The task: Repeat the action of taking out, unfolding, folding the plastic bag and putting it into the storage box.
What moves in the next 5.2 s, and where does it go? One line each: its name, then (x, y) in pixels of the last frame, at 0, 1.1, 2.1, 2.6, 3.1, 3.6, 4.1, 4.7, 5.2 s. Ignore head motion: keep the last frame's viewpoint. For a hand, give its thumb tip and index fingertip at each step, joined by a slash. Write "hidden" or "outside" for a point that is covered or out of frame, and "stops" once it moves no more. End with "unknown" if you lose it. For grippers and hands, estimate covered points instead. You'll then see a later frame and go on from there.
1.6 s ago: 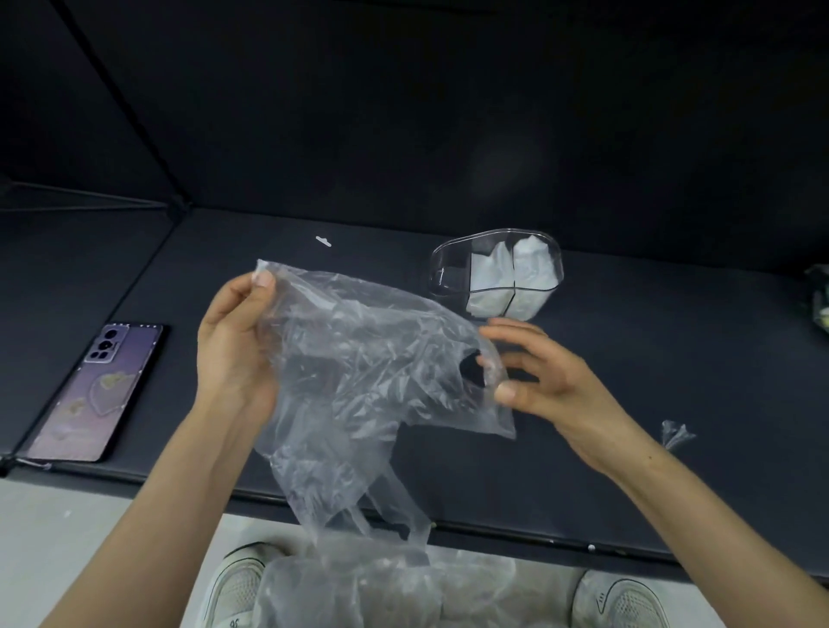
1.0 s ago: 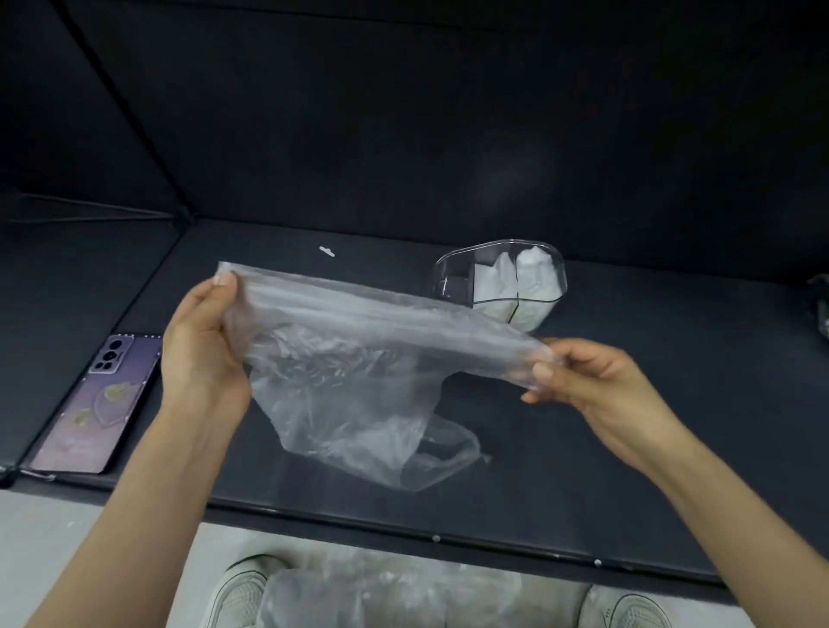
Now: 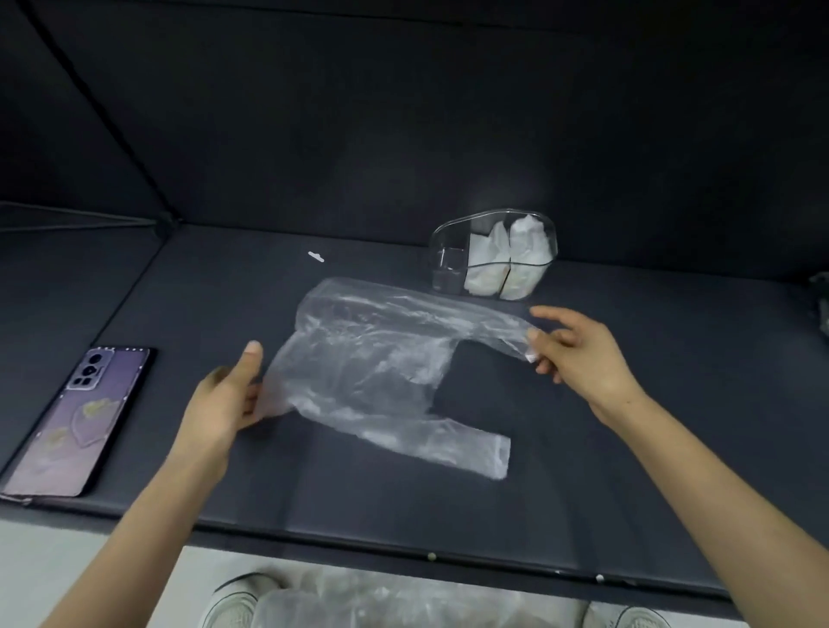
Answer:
translucent plastic bag: (373, 363) (398, 367) (414, 404) (401, 411) (412, 408) (418, 407) (424, 421) (422, 407) (434, 431)
left hand: (258, 341)/(271, 369) (307, 372)/(286, 358) (335, 463)/(338, 435) (391, 354)/(373, 313) (390, 424)/(381, 380) (387, 447)/(375, 384) (309, 416)/(355, 423) (337, 385)/(335, 398) (370, 412)/(370, 383)
right hand: (525, 326)/(529, 308) (519, 447)/(518, 415) (449, 470)/(452, 417) (403, 370)/(419, 322) (425, 433)/(440, 389) (450, 506)/(451, 467) (475, 441)/(476, 452) (447, 369)/(452, 374) (460, 390)/(464, 394)

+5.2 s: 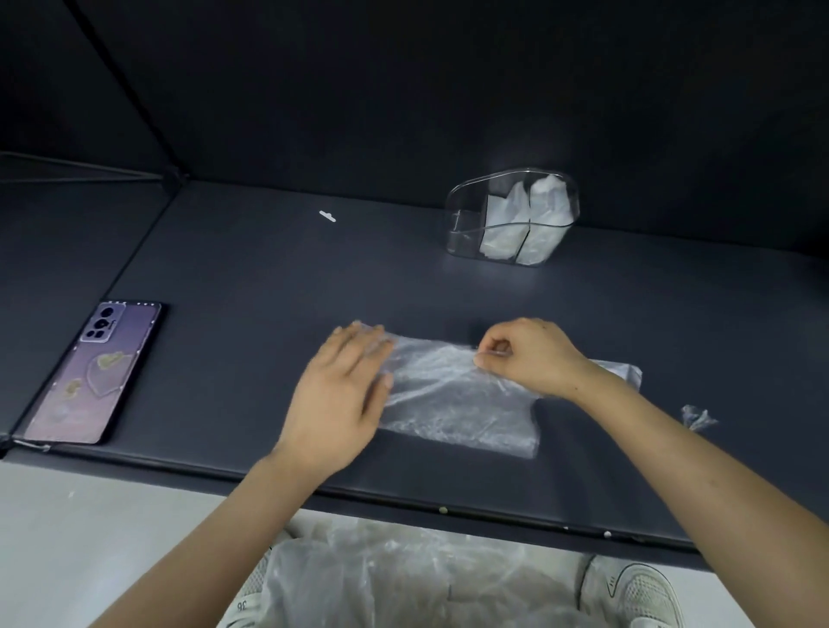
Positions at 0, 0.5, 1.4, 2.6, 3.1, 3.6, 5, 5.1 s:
translucent plastic bag: (447, 392) (440, 385) (460, 391) (446, 366) (457, 368) (432, 368) (466, 380) (470, 375)
left hand: (385, 370)/(384, 343) (427, 390)/(411, 342) (425, 392)/(412, 335) (359, 340)/(346, 365) (416, 366)/(407, 333) (434, 380)/(416, 328) (436, 370)/(427, 332) (455, 395)/(454, 370)
right hand: (474, 353)/(477, 357) (455, 367)/(460, 335) (495, 397)/(508, 356) (483, 348)/(497, 362) (484, 346)/(493, 359) (449, 374)/(444, 344) (505, 371)/(512, 375) (501, 374)/(512, 385)

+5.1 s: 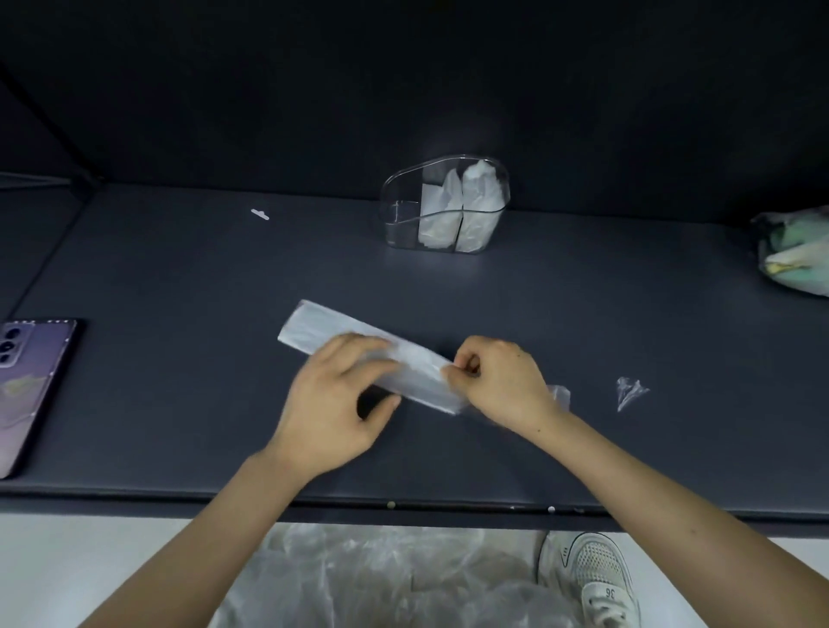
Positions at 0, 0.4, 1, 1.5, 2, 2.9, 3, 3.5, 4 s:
translucent plastic bag: (412, 366) (372, 338) (381, 371) (396, 379) (432, 399) (414, 388) (419, 391) (421, 385) (412, 379)
left hand: (395, 389)/(395, 363) (395, 357)/(403, 386) (349, 348)/(348, 328) (353, 332)/(341, 304) (413, 387)/(415, 353) (398, 372)/(399, 336) (398, 372)/(399, 333) (396, 374)/(390, 333) (413, 378)/(411, 362)
right hand: (444, 363)/(454, 373) (458, 337)/(437, 326) (410, 384)/(416, 392) (423, 382)/(435, 392) (439, 388)/(450, 393) (432, 391)/(434, 359) (444, 399)/(445, 358) (460, 387)/(473, 400) (456, 346)/(468, 342)

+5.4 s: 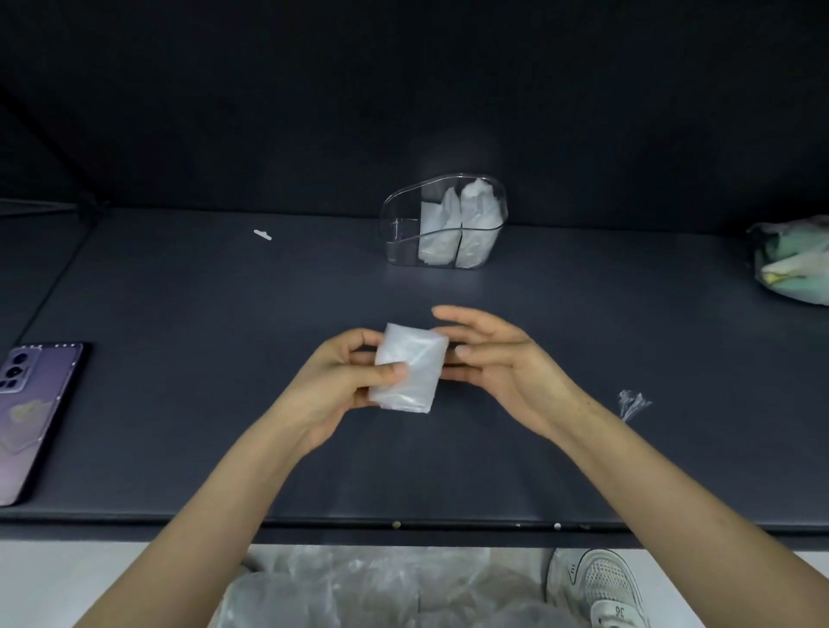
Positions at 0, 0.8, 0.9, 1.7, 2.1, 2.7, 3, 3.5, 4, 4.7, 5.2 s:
translucent plastic bag: (412, 368) (479, 216) (466, 187) (444, 293) (437, 313) (438, 325) (441, 325) (442, 323) (439, 315) (436, 283) (443, 245)
clear plastic storage box: (444, 223) (439, 219) (440, 222) (449, 305) (442, 315) (438, 318) (438, 320) (433, 315) (427, 303) (432, 277) (449, 253)
left hand: (414, 378)/(403, 350) (412, 254)/(374, 204) (425, 247)/(384, 180) (430, 354)/(400, 259) (428, 372)/(399, 271) (424, 377)/(399, 277) (424, 379)/(400, 279) (423, 379)/(402, 280) (419, 369)/(398, 274) (428, 340)/(394, 253) (392, 329)/(365, 281)
right hand: (445, 354)/(430, 319) (500, 221)/(504, 213) (489, 191)/(495, 183) (477, 273)/(448, 247) (463, 311)/(446, 306) (426, 344)/(430, 314) (435, 342)/(429, 322) (434, 351)/(422, 313) (421, 338)/(415, 303) (448, 301)/(452, 263) (490, 465)/(500, 455)

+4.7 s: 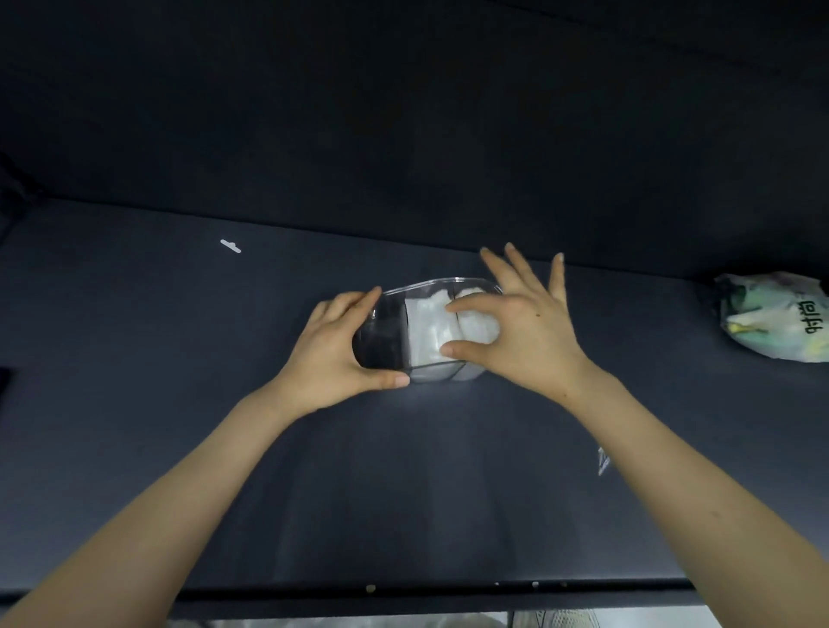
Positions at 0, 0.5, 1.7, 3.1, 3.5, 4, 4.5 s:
translucent plastic bag: (430, 329) (439, 285) stops
clear plastic storage box: (430, 330) (446, 298) stops
translucent plastic bag: hidden hidden (406, 507) (350, 464) (348, 470) (296, 462) (280, 520)
left hand: (415, 384)/(380, 283) (379, 375)/(347, 312) (396, 423)/(402, 430) (369, 363)/(362, 357) (312, 418)/(306, 417) (159, 348)/(165, 360) (374, 434)/(357, 377)
right hand: (439, 345)/(444, 302) (481, 539)/(488, 520) (434, 366)/(421, 378) (382, 480)/(368, 432) (359, 426)/(350, 363) (393, 413)/(388, 392) (372, 413)/(358, 395)

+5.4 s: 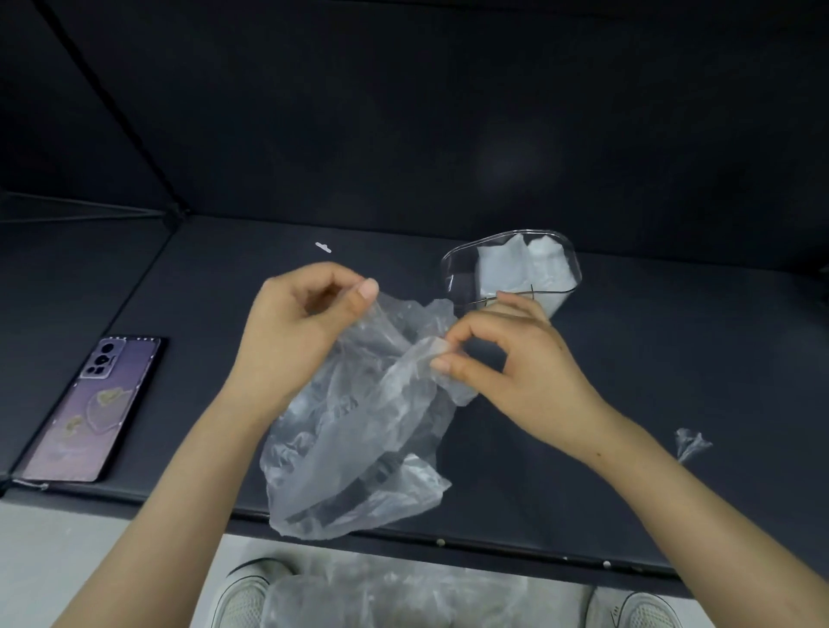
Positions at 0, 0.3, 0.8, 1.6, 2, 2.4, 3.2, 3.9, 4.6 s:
translucent plastic bag: (363, 414) (369, 386) (345, 398) (357, 420) (391, 384) (405, 383) (410, 396) (417, 429) (427, 417)
left hand: (378, 282)/(381, 297) (263, 256)/(280, 273) (211, 256)/(231, 286) (252, 361)/(238, 433) (294, 389)/(293, 386) (300, 400)/(301, 402) (383, 425)/(363, 379) (397, 375)/(369, 336) (405, 376)/(385, 329)
right hand: (431, 358)/(441, 360) (473, 403)/(469, 386) (532, 332)/(545, 380) (454, 467)/(470, 464) (507, 429)/(510, 429) (541, 447)/(545, 432) (433, 456)/(434, 404) (458, 353)/(469, 323) (505, 378)/(516, 339)

